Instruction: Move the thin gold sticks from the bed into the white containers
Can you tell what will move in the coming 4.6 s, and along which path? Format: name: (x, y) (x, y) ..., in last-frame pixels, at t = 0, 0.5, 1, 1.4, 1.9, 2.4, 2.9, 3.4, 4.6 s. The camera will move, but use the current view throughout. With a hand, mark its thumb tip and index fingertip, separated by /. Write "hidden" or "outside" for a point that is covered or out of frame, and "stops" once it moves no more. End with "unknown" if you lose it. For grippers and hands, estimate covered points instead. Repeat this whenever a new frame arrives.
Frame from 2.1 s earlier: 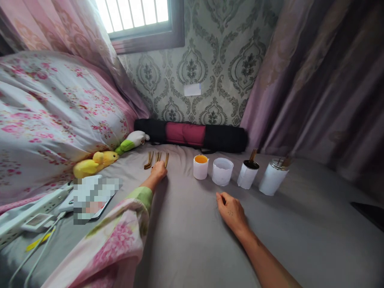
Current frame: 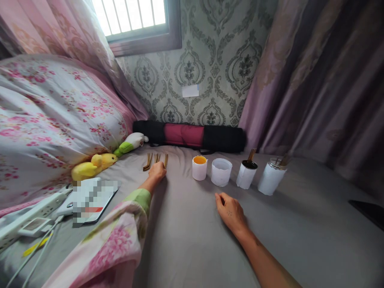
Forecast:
thin gold stick: hidden hidden (170, 162) (173, 166) (177, 172) (183, 179) (185, 181) (192, 179) (207, 178)
right hand: (218, 195)/(218, 204) (218, 195)/(219, 204) (218, 195)/(219, 204) (218, 195)/(219, 204) (218, 196)/(219, 204) (218, 196)/(218, 204) (218, 196)/(218, 203) (219, 197)/(218, 204) (214, 198)/(210, 200)

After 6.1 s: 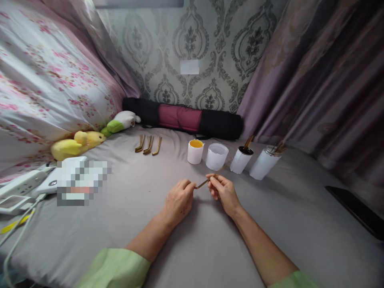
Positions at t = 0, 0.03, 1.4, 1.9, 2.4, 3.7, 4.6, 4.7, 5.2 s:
thin gold stick: (211, 177) (211, 177) (219, 176) (222, 182) (220, 184) (222, 185) (251, 164) (257, 159) (274, 135)
left hand: (192, 191)/(199, 187) (193, 190)/(199, 187) (198, 194)/(199, 192) (203, 200)/(206, 201) (206, 204)/(208, 202) (203, 202)/(204, 199) (191, 190)/(193, 188) stops
right hand: (213, 178)/(208, 177) (213, 178)/(208, 177) (217, 176)/(214, 179) (223, 178)/(218, 184) (220, 180)/(215, 188) (243, 166)/(239, 170) (283, 143)/(279, 149) (292, 136)/(287, 144) (311, 107)/(301, 116)

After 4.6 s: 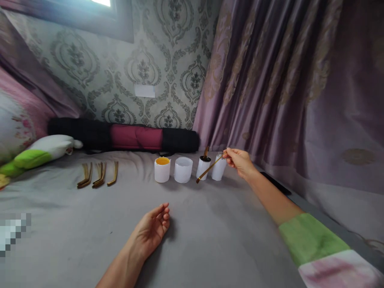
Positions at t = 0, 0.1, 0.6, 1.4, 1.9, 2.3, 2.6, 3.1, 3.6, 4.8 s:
thin gold stick: (211, 167) (214, 163) (220, 143) (212, 145) (208, 150) (207, 151) stops
right hand: (226, 148)/(225, 152) (229, 143)/(228, 148) (234, 124)/(231, 130) (217, 130)/(216, 135) (211, 139)/(211, 142) (208, 142)/(209, 145) (208, 145)/(208, 147) stops

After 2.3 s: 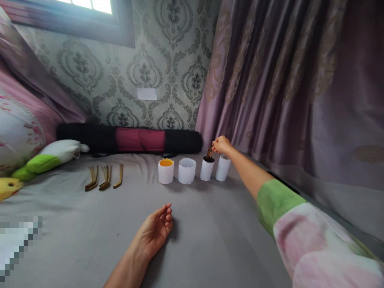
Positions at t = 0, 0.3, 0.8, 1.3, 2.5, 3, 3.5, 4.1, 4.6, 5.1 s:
right hand: (211, 143)/(212, 146) (210, 145)/(211, 148) (210, 148)/(210, 151) (210, 148)/(211, 151) (211, 148)/(211, 149) (213, 141)/(213, 146) (216, 139)/(214, 144) (214, 153)/(210, 158) (193, 176)/(190, 182) (180, 186)/(179, 194)

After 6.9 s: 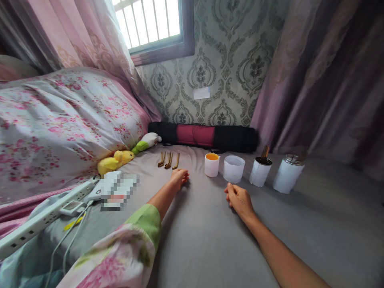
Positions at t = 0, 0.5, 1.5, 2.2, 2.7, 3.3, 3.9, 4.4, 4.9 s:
left hand: (188, 169)/(188, 170) (181, 166)/(179, 166) (176, 167)/(176, 166) (176, 167)/(177, 166) (176, 168)/(177, 167) (176, 168)/(177, 166) (178, 166)/(177, 166) (177, 165)/(177, 165) (183, 162)/(181, 161)

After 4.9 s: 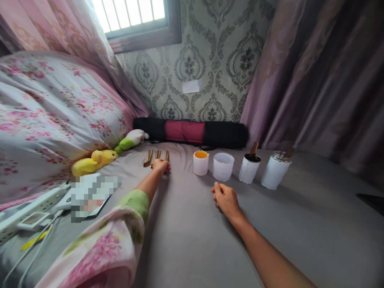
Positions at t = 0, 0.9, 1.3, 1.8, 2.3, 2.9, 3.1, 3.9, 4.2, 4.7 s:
thin gold stick: (169, 158) (173, 164) (178, 170) (183, 175) (184, 172) (189, 163) (192, 162) (211, 172) (215, 181) (217, 183)
left hand: (170, 160)/(168, 160) (179, 172)/(180, 169) (186, 177)/(186, 174) (193, 185)/(194, 181) (195, 190)/(197, 186) (193, 191)/(197, 185) (192, 191)/(197, 185) (194, 196)/(200, 190) (195, 199)/(202, 193) (195, 199)/(201, 194)
right hand: (216, 183)/(212, 193) (216, 183)/(212, 193) (216, 184)/(213, 193) (215, 184)/(212, 193) (214, 184)/(211, 192) (215, 184)/(211, 192) (215, 184)/(211, 191) (213, 187)/(208, 186) stops

